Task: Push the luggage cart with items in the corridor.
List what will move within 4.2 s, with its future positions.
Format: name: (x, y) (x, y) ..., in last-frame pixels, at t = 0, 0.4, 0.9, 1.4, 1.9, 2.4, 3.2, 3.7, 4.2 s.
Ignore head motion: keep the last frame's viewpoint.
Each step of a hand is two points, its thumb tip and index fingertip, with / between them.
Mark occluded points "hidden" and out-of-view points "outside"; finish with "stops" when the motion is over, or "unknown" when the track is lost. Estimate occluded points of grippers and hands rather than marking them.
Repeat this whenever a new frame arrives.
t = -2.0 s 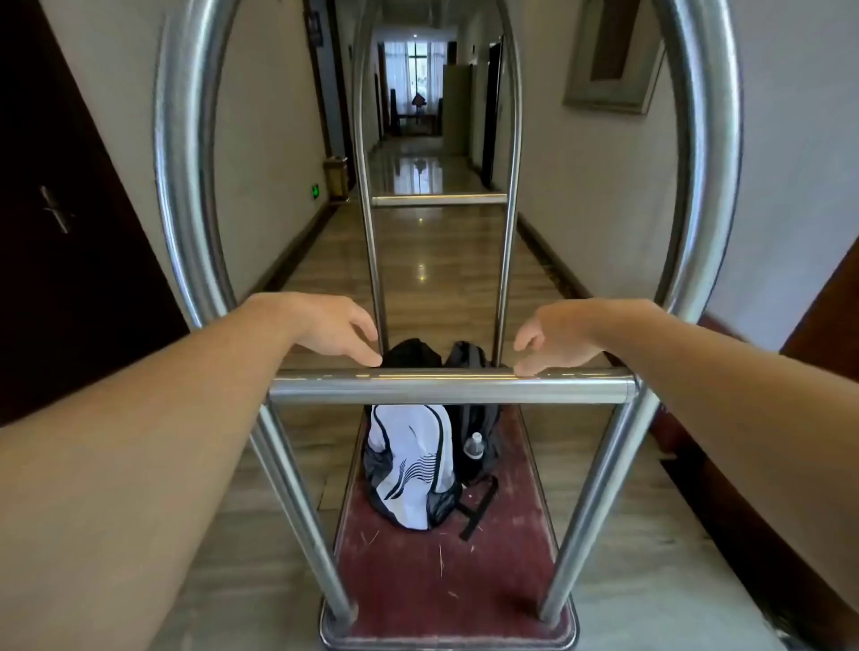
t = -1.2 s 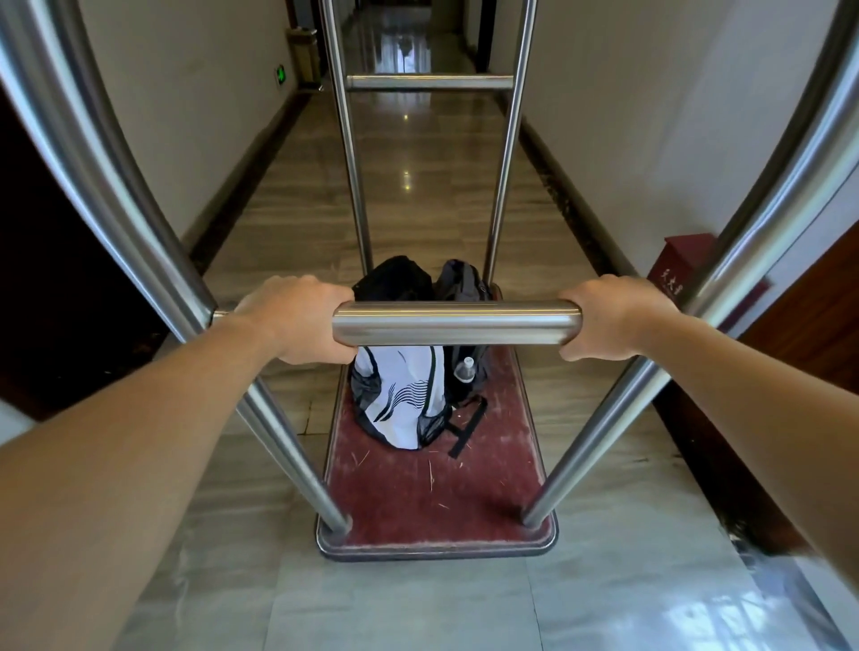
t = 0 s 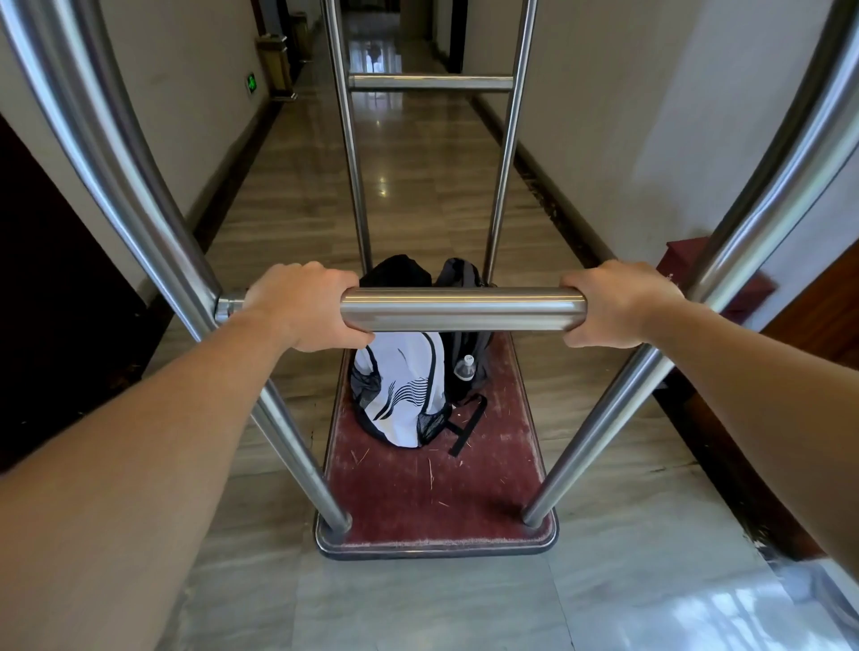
steel luggage cart with red carpeted deck: (436, 466) (434, 413) (472, 302) (475, 239) (443, 190) (438, 150) (461, 104) (444, 88) (433, 71)
left hand: (377, 338)/(353, 310) (375, 300)/(351, 275) (405, 225)/(380, 209) (429, 177)/(405, 162) (416, 141)/(397, 132) (413, 113)/(398, 104) (440, 76)/(425, 73) (428, 62)/(415, 60) (417, 49)/(406, 46)
right hand: (565, 338)/(571, 313) (545, 301)/(556, 279) (534, 227)/(543, 208) (527, 179)/(532, 163) (502, 144)/(505, 131) (486, 112)/(490, 105) (492, 79)/(494, 73) (474, 63)/(476, 59) (458, 52)/(460, 48)

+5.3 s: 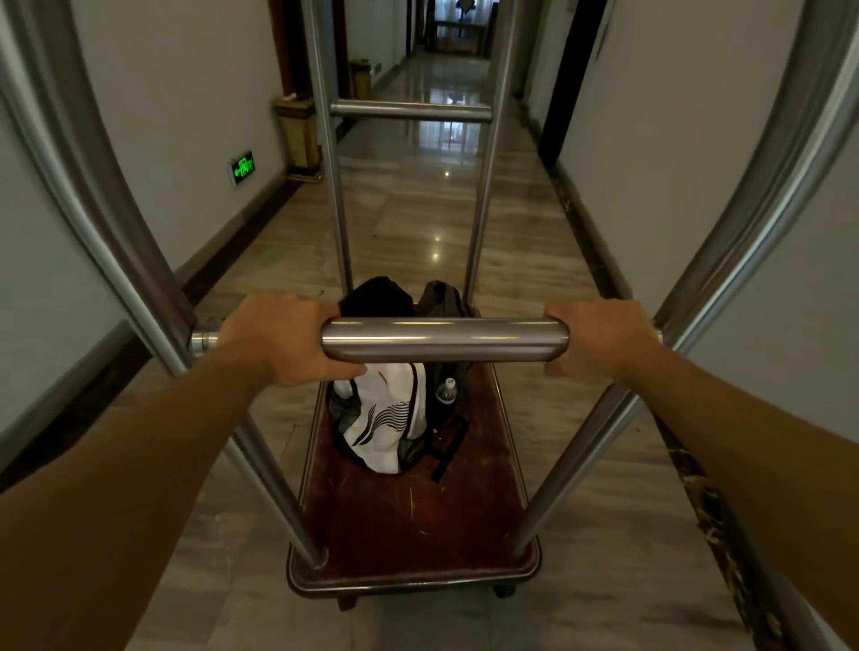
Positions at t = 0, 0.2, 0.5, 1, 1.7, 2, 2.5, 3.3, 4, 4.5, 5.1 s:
steel luggage cart with red carpeted deck: (417, 495) (386, 412) (368, 327) (379, 241) (376, 178) (375, 160) (402, 136) (431, 111) (426, 97) (433, 84) (422, 78)
left hand: (366, 360)/(336, 330) (345, 299)/(321, 276) (326, 239)/(307, 221) (350, 176)/(335, 166) (368, 131)/(355, 123) (367, 116)/(358, 111) (390, 100)/(381, 97) (424, 78)/(413, 78) (422, 65)/(412, 68) (425, 60)/(416, 60) (417, 53)/(409, 55)
right hand: (539, 362)/(546, 335) (494, 306)/(505, 288) (451, 254)/(459, 238) (442, 187)/(448, 174) (438, 144)/(441, 132) (430, 126)/(436, 119) (442, 106)/(449, 103) (465, 89)/(468, 84) (461, 81)/(462, 73) (457, 68)/(459, 66) (448, 62)/(450, 61)

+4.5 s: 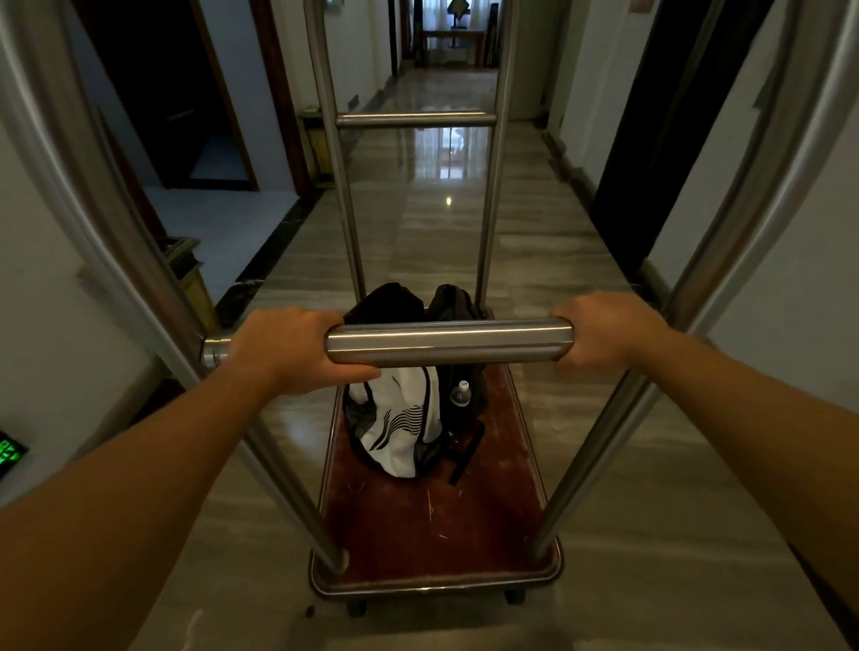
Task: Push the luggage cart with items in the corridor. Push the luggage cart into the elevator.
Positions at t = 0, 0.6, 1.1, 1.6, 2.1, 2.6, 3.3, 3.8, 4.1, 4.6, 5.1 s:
steel luggage cart with red carpeted deck: (435, 498) (387, 327) (345, 254) (337, 201) (336, 169) (319, 141) (328, 119) (333, 104) (335, 99) (342, 88) (354, 84)
left hand: (382, 364)/(341, 339) (363, 236)/(337, 229) (328, 180)/(312, 179) (323, 143)/(312, 144) (325, 119)/(317, 122) (321, 105)/(318, 106) (328, 90)/(326, 90) (337, 78)/(338, 80) (344, 75)/(345, 76) (352, 68)/(355, 67) (366, 63)/(373, 65)
right hand: (550, 366)/(554, 340) (480, 247)/(485, 234) (419, 198)/(428, 187) (393, 161)/(403, 155) (381, 136)/(392, 132) (362, 115)/(373, 113) (357, 103)/(368, 100) (360, 92)/(370, 91) (361, 87)/(369, 84) (364, 81)/(371, 77) (372, 76)/(378, 71)

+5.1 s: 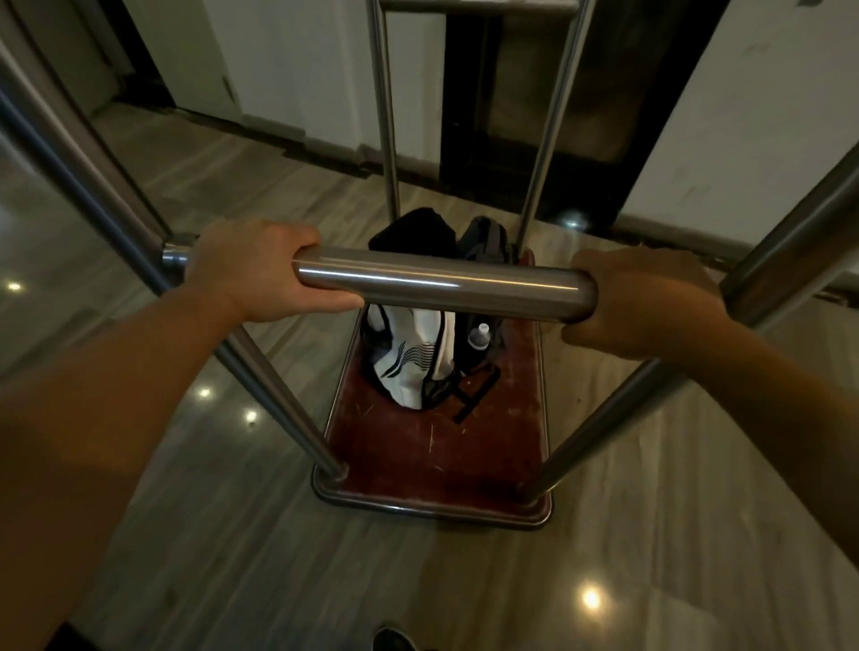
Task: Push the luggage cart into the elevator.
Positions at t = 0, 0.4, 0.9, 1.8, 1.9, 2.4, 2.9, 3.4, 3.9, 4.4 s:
steel luggage cart with red carpeted deck: (438, 432) (319, 377) (172, 287) (227, 207) (245, 186) (316, 134) (349, 93) (375, 74) (437, 69) (492, 69)
left hand: (357, 288)/(314, 261) (272, 239)/(243, 220) (149, 182)/(161, 169) (218, 111)/(223, 104) (233, 99)/(238, 95) (299, 57)/(300, 55) (339, 30)/(338, 29) (373, 15)/(370, 15) (437, 14)/(426, 18) (489, 10)/(475, 16)
right hand: (548, 331)/(561, 293) (446, 293)/(466, 261) (280, 234)/(311, 213) (314, 151)/(336, 132) (324, 136)/(348, 121) (379, 96)/(399, 84) (409, 66)/(424, 54) (438, 46)/(457, 41) (508, 38)/(520, 33) (561, 35)/(572, 30)

